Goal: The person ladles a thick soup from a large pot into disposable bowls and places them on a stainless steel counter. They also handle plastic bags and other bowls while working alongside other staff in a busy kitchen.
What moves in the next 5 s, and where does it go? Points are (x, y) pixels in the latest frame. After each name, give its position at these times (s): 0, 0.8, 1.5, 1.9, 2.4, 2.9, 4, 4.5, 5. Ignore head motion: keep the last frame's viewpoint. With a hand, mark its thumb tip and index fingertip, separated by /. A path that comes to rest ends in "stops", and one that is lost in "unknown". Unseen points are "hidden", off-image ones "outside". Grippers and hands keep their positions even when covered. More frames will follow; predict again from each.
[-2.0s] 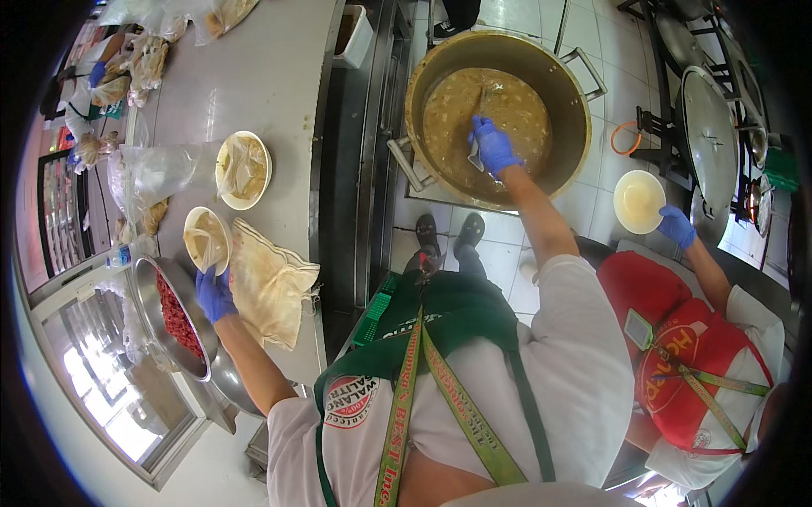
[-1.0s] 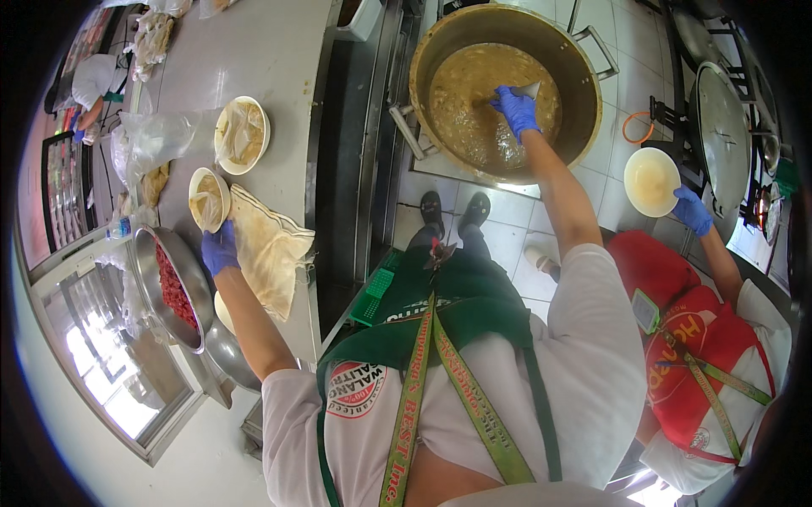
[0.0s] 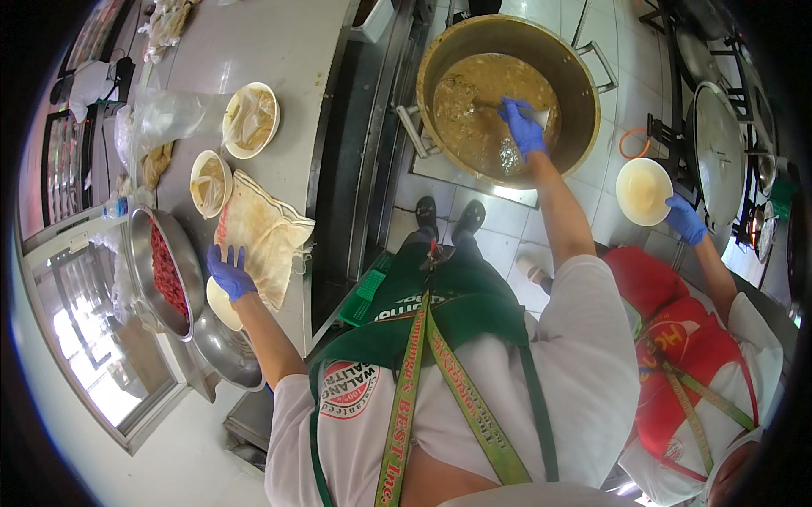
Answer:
long metal ladle: (492, 106) (504, 85) (510, 57) (511, 71) (502, 127) (512, 192) (502, 206) (507, 218) (499, 201)
left hand: (212, 250)/(212, 245) (216, 257)/(215, 250) (231, 279)/(232, 269) (222, 268)/(218, 254) (233, 220)/(233, 199) (281, 190)/(295, 188) (393, 197)/(391, 194) (388, 203)/(385, 206) (385, 216)/(382, 219)
right hand: (508, 100)/(501, 102) (521, 67)/(516, 74) (513, 37)/(511, 43) (527, 61)/(527, 65) (530, 124)/(526, 123) (527, 218)/(528, 207) (482, 239)/(489, 219) (491, 250)/(494, 236) (492, 259)/(494, 241)

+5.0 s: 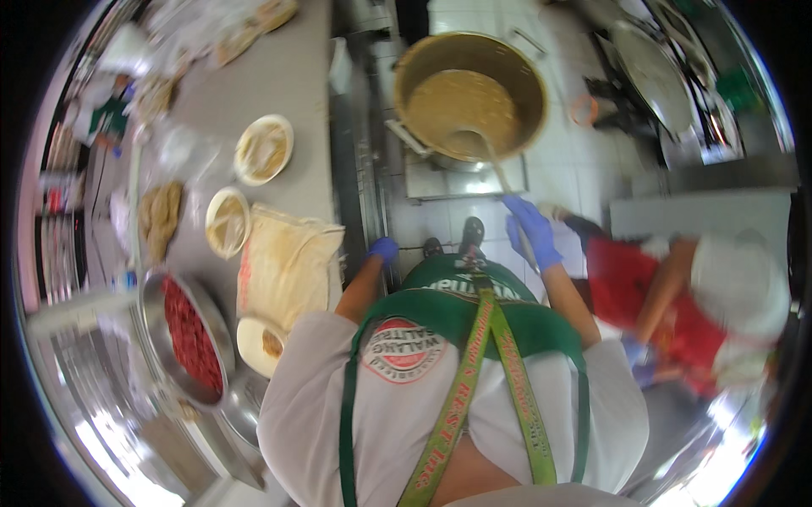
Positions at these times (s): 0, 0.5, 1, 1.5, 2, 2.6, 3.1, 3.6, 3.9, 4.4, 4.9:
long metal ladle: (495, 165) (493, 164) (497, 165) (498, 163) (494, 159) (493, 158) (487, 164) (493, 170) (500, 140) (493, 122) (494, 120)
clear plastic bag of soup: (264, 150) (264, 150) (264, 150) (249, 149) (191, 183) (252, 154) (263, 153) stops
left hand: (395, 246)/(393, 251) (251, 159)/(238, 156) (237, 154)/(236, 161) (223, 128)/(220, 122) (160, 154)/(160, 143) (225, 144)/(222, 138) (231, 161)/(227, 152) (257, 162)/(245, 152) (234, 215)/(220, 206) (218, 229)/(206, 235) (202, 240)/(209, 239)
right hand: (509, 219)/(505, 198) (520, 209)/(512, 191) (523, 205)/(515, 189) (524, 192)/(517, 179) (521, 183)/(515, 174) (521, 183)/(514, 172) (480, 191)/(480, 179) (491, 189)/(490, 172) (523, 130)/(519, 133) (516, 89)/(512, 95) (506, 86)/(503, 93)

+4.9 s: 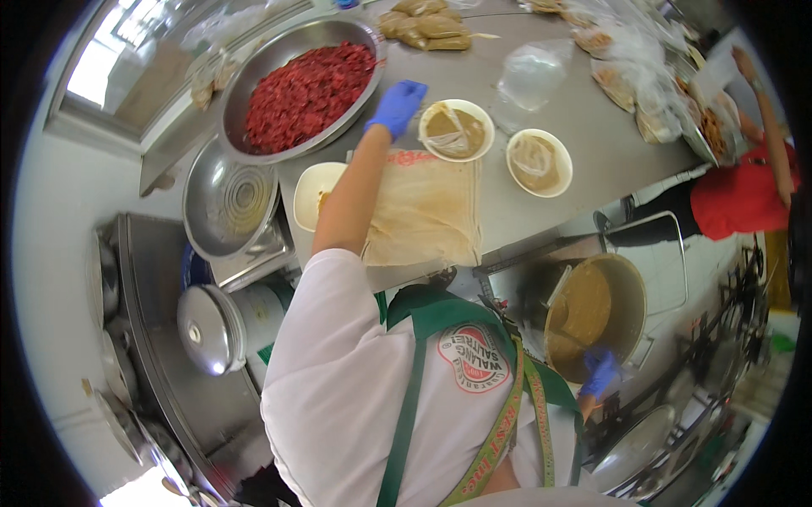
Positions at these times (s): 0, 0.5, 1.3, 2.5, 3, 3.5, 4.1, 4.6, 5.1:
round white bowl: (457, 131) (457, 131) (457, 131) (457, 131) (457, 131) (457, 131) (457, 131) (457, 125) (226, 311)
clear plastic bag of soup: (454, 132) (445, 129) (454, 98) (374, 196) (371, 196) (377, 188) (384, 193) stops
left hand: (423, 89)/(422, 94) (434, 102)/(427, 98) (458, 68)/(452, 59) (368, 148)/(362, 147) (323, 178)/(322, 177) (303, 187)/(302, 177) (366, 160)/(359, 149) (434, 139)/(433, 128) (237, 334)/(228, 319)
right hand: (608, 350)/(601, 347) (607, 338)/(603, 338) (602, 345)/(597, 343) (602, 331)/(597, 330) (602, 318)/(597, 319) (599, 324)/(594, 325) (598, 333)/(592, 334) (597, 330)/(593, 331) (603, 313)/(598, 314)

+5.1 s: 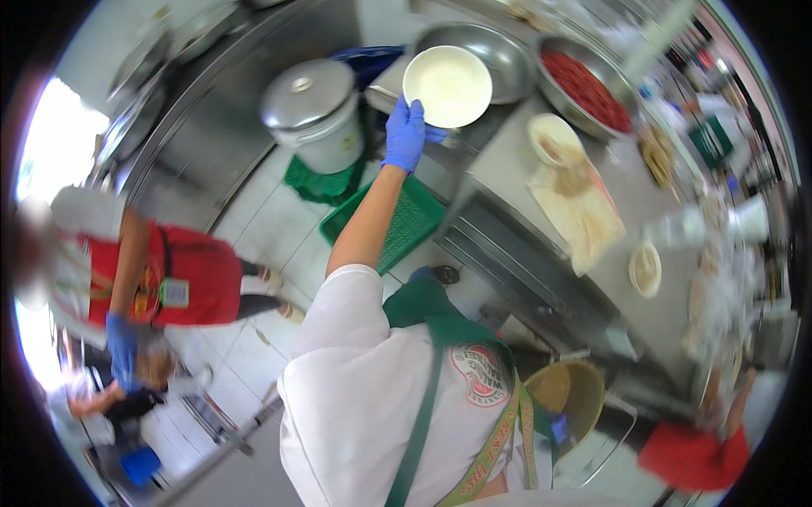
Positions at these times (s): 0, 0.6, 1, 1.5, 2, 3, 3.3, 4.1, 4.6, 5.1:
round white bowl: (447, 86) (230, 151) (206, 162) (213, 169) (216, 164) (625, 196) (641, 213) (640, 205) stops
clear plastic bag of soup: (571, 177) (571, 177) (571, 177) (571, 177) (571, 177) (571, 177) (571, 177) (580, 176) (604, 184) (602, 197)
left hand: (420, 104)/(422, 92) (218, 177)/(231, 167) (200, 185)/(213, 171) (203, 192)/(213, 172) (207, 187)/(216, 169) (608, 184)/(606, 186) (626, 196)/(609, 198) (577, 153)/(581, 150) (616, 181)/(623, 166) (622, 201)/(619, 197)
right hand: (561, 414)/(555, 413) (572, 369)/(566, 370) (571, 354)/(565, 357) (571, 347)/(565, 349) (572, 357)/(567, 359) (513, 422)/(508, 421) (478, 401)/(476, 401) (594, 176)/(595, 170) (619, 176)/(621, 171) (614, 198)/(634, 190)

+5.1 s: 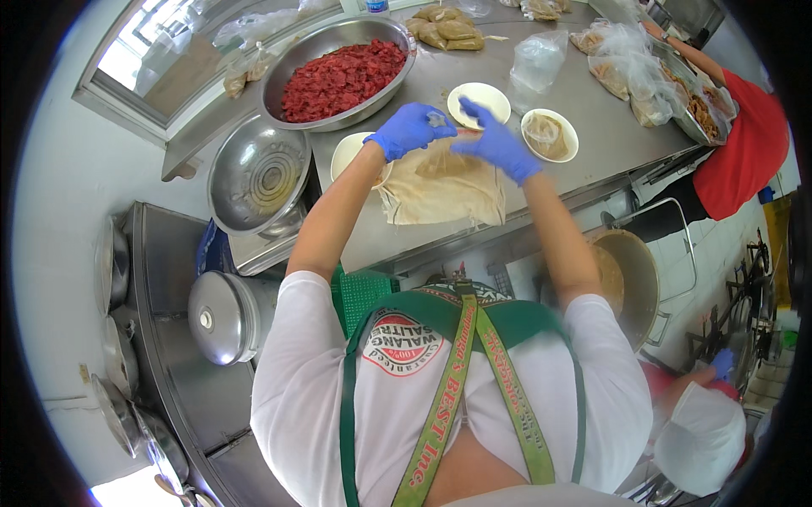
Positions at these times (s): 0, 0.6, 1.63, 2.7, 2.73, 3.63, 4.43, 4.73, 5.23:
clear plastic bag of soup: (441, 152) (448, 157) (452, 155) (461, 180) (465, 181) (458, 150) (489, 23) stops
clear plastic bag of soup: (547, 134) (547, 134) (547, 134) (547, 134) (547, 134) (547, 134) (545, 139) (548, 142) (530, 94)
left hand: (457, 135)/(453, 131) (438, 129)/(444, 122) (475, 138)/(478, 143) (454, 171)/(457, 163) (457, 176)/(459, 167) (456, 102)/(459, 96) (531, 71)/(532, 55) (538, 129)/(537, 122) (526, 60)/(509, 52)
right hand: (449, 142)/(456, 106) (446, 127)/(447, 124) (507, 148)/(505, 140) (464, 152)/(464, 150) (465, 153)/(464, 152) (532, 153)/(533, 146) (556, 131)/(554, 129) (564, 139)/(568, 137) (564, 73)/(574, 72)

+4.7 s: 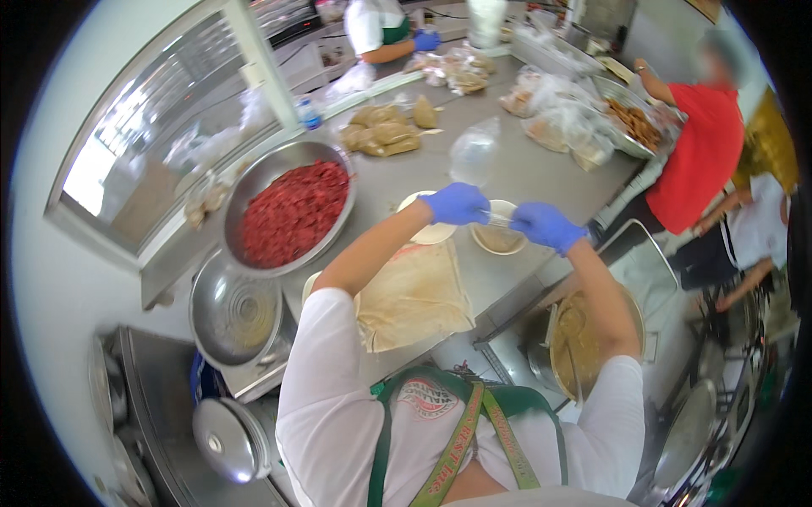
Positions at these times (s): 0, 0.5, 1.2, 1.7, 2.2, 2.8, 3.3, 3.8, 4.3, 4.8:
clear plastic bag of soup: (499, 231) (471, 204) (406, 295) (403, 294) (403, 288) (471, 270) (410, 284) (414, 296) (418, 300) (409, 198)
left hand: (486, 224)/(484, 215) (459, 175)/(442, 169) (439, 273)/(442, 259) (374, 260)/(377, 250) (406, 266)/(415, 269) (457, 253)/(462, 252) (404, 278)/(401, 276) (418, 298)/(422, 290) (416, 280)/(415, 264) (390, 140)/(393, 132)
right hand: (512, 227)/(516, 223) (499, 176)/(509, 170) (392, 304)/(407, 261) (397, 275)/(404, 263) (413, 261)/(407, 259) (435, 256)/(427, 249) (407, 268)/(408, 267) (413, 284)/(412, 280) (424, 288)/(420, 282) (462, 279)/(460, 276)

